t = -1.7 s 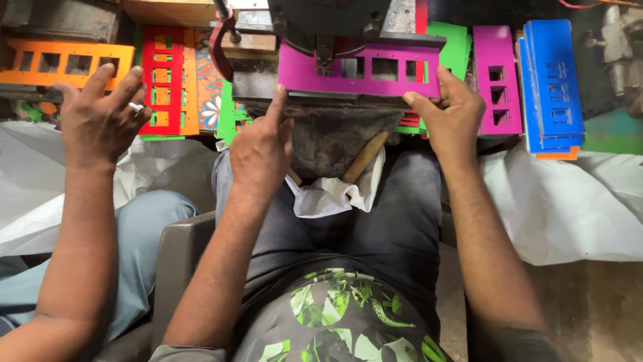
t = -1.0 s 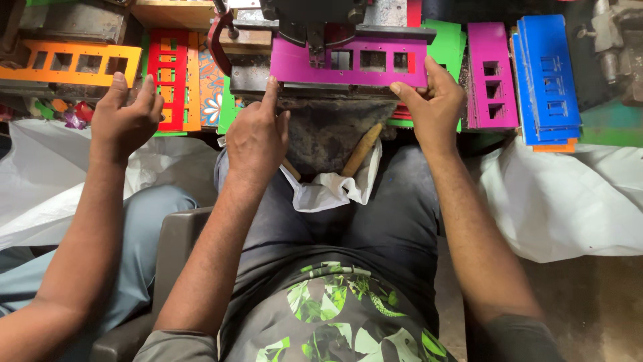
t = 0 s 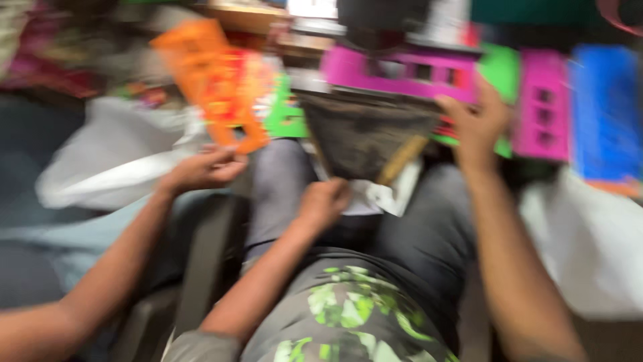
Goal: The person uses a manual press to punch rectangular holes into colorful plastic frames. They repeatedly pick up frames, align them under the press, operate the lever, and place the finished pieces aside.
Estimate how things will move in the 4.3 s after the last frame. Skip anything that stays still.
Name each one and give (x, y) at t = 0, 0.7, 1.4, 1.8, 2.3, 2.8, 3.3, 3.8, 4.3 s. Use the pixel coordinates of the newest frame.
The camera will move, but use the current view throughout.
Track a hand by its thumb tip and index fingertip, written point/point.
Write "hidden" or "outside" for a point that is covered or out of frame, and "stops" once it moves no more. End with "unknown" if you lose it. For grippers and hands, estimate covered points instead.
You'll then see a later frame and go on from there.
magenta plastic frame: (400, 73) (394, 68) (395, 64) (396, 62) (385, 56) (385, 55) (386, 55) (388, 56) (376, 102)
left hand: (348, 192)/(348, 187) (348, 185)/(351, 180) (347, 174)/(348, 169) (301, 89)/(298, 86) (316, 62)/(308, 53) (313, 59)/(314, 61) (312, 53)/(314, 58) (314, 49)/(315, 54) (298, 94)/(300, 97)
right hand: (441, 99)/(468, 72) (445, 98)/(442, 96) unknown

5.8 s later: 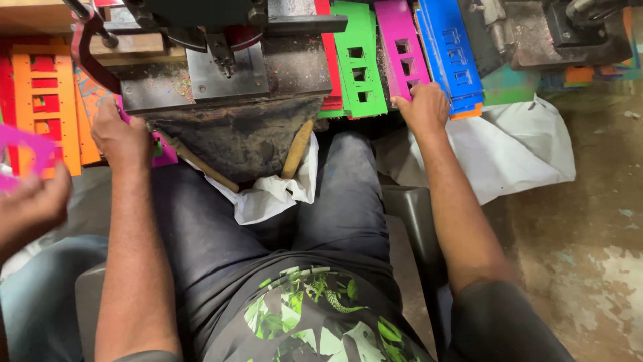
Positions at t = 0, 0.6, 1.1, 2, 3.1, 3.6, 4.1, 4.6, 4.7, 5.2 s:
magenta plastic frame: (404, 50) (401, 46) (330, 78) (325, 68) (321, 67) (289, 69) (256, 74) (262, 78) stops
left hand: (129, 112)/(122, 100) (172, 168)/(165, 165) (297, 133)/(267, 89) (281, 134)/(256, 86) (279, 141)/(254, 90) (249, 138)/(219, 89) (211, 139)/(187, 93) (218, 137)/(193, 96) stops
right hand: (397, 98)/(413, 93) (428, 116)/(434, 102) (394, 103)/(393, 83) (381, 80)/(396, 52) (379, 81)/(393, 55) (352, 83)/(366, 57) (324, 85)/(337, 59) stops

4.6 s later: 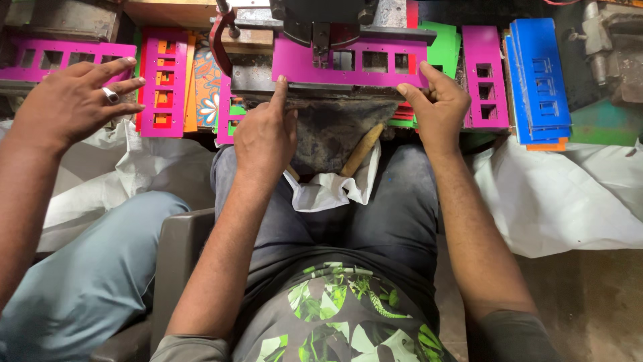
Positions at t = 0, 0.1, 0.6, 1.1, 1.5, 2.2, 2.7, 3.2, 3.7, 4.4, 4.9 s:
magenta plastic frame: (349, 61) (348, 62) (350, 60) (349, 60) (348, 60) (348, 60) (347, 56) (350, 51) stops
left hand: (293, 117)/(281, 76) (294, 118)/(281, 77) (293, 116)/(280, 76) (292, 116)/(279, 76) (292, 117)/(280, 75) (291, 113)/(279, 77) (274, 79)/(262, 58) (276, 68)/(268, 59) (274, 63)/(266, 49) (275, 59)/(270, 41) (276, 62)/(273, 45)
right hand: (403, 87)/(420, 64) (403, 88)/(420, 65) (403, 86)/(420, 64) (403, 86)/(420, 63) (404, 85)/(420, 63) (404, 86)/(419, 64) (427, 53)/(446, 31) (423, 43)/(447, 19) (426, 40)/(444, 17) (423, 38)/(441, 15) (421, 43)/(439, 19)

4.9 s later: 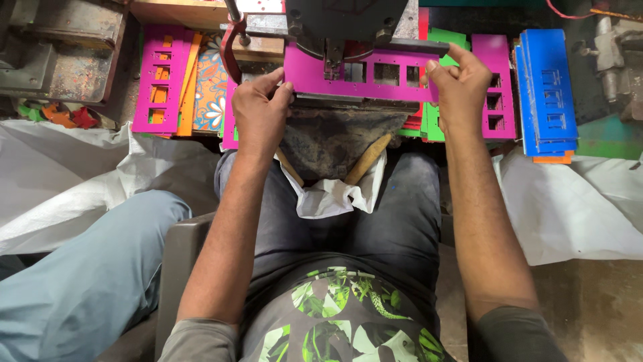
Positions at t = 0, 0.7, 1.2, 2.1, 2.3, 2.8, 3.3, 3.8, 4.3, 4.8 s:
magenta plastic frame: (362, 72) (226, 138) (221, 107) (236, 123) stops
magenta plastic frame: (494, 86) (494, 86) (494, 86) (484, 88) (510, 85) (408, 88) (405, 82) stops
left hand: (289, 83)/(286, 67) (198, 113)/(201, 121) (177, 99)/(169, 91) (233, 122)/(215, 112) (229, 137)/(217, 133) (348, 148)/(346, 105) (343, 142)/(342, 98) stops
right hand: (430, 65)/(449, 42) (273, 171)/(270, 178) (288, 180)/(283, 180) (487, 119)/(489, 128) (498, 147)/(508, 132) (455, 131)/(462, 109) (451, 110)/(481, 76) (451, 110)/(479, 83) stops

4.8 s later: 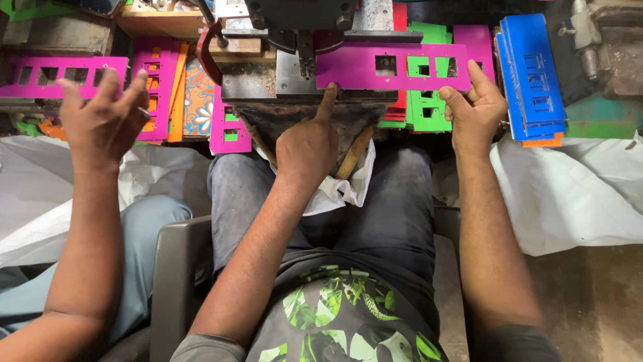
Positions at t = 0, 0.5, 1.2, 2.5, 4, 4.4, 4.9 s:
magenta plastic frame: (393, 66) (339, 64) (342, 67) stops
left hand: (333, 130)/(329, 84) (286, 124)/(279, 79) (278, 122)/(279, 84) (280, 129)/(279, 87) stops
right hand: (441, 88)/(468, 59) (394, 88)/(417, 60) (397, 100)/(417, 63) (391, 111)/(421, 68) (398, 105)/(422, 65) (398, 104)/(422, 64) (401, 100)/(423, 61)

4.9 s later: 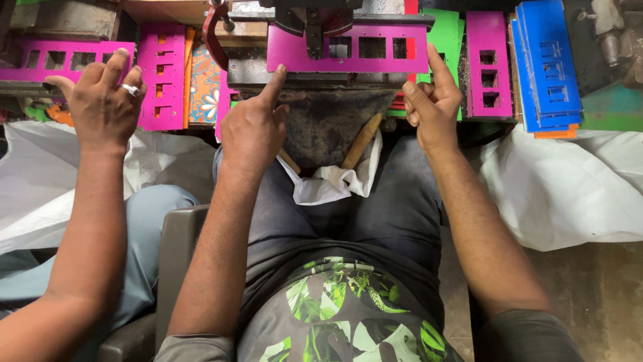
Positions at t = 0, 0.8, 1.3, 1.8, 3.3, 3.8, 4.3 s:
magenta plastic frame: (348, 48) (343, 37) (344, 32) (347, 93) (220, 99) (220, 94) (220, 94)
magenta plastic frame: (488, 64) (488, 64) (488, 64) (488, 64) (482, 59) (510, 54) (400, 72)
left hand: (285, 111)/(282, 67) (265, 50)/(258, 46) (268, 45)/(263, 43) (259, 100)/(260, 98) (207, 94)/(201, 98) (198, 99)/(190, 100) (308, 117)/(299, 81)
right hand: (405, 84)/(429, 44) (424, 28)/outside (417, 25)/outside (424, 95)/(430, 82) (460, 101)/(478, 103) (497, 105)/(504, 96) (459, 116)/(461, 89)

